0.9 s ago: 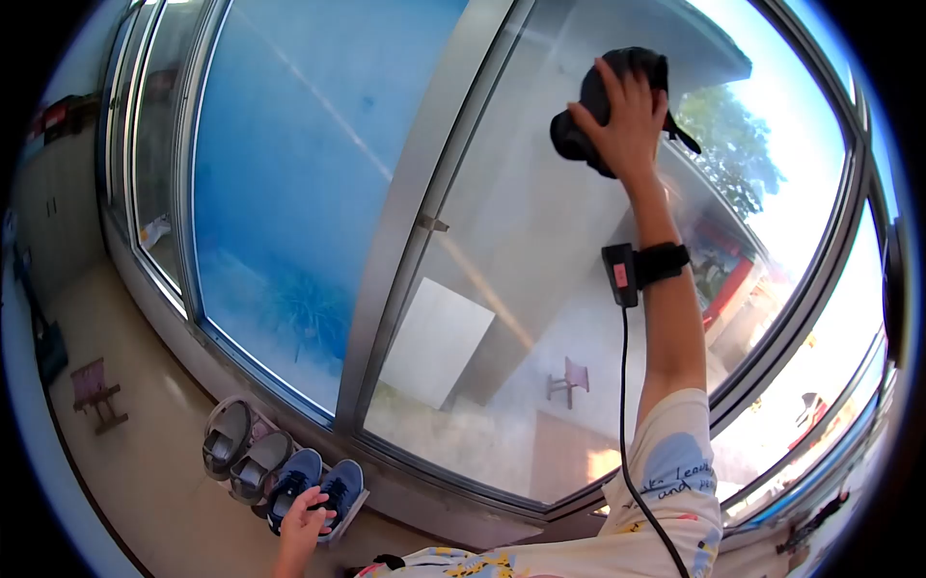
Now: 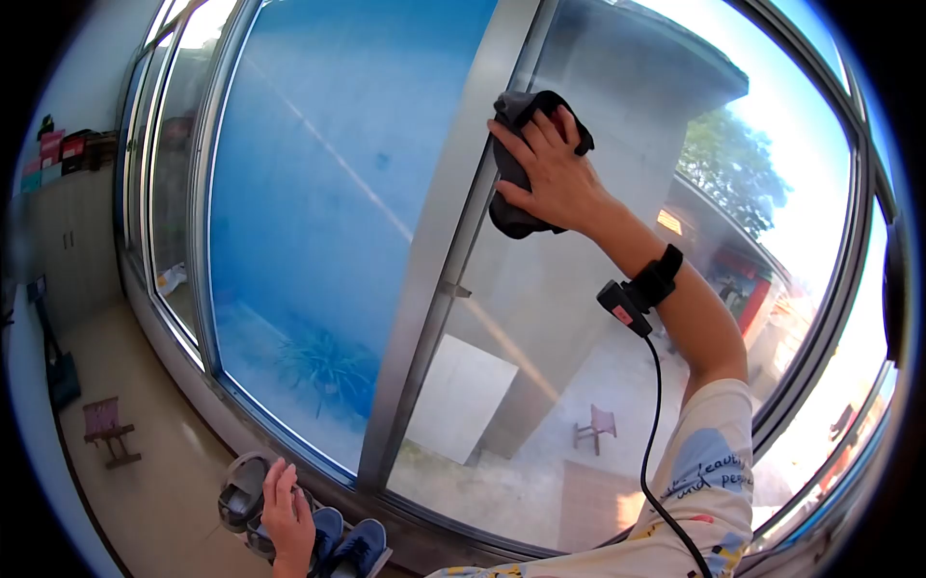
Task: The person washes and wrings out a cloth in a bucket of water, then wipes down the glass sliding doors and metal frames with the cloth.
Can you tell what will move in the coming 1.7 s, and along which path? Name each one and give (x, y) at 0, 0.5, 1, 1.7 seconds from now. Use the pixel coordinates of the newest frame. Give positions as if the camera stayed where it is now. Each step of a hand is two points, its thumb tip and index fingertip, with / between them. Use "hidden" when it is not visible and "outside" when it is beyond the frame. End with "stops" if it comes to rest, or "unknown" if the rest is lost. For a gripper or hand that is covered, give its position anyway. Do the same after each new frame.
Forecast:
dark gray cloth: (531, 159) (580, 56) (833, 181) hidden
left hand: (299, 482)/(292, 458) (465, 227)/(454, 175) (465, 203)/(460, 160) unknown
right hand: (506, 202)/(493, 145) (566, 39)/(582, 1) (833, 173)/(841, 162) unknown

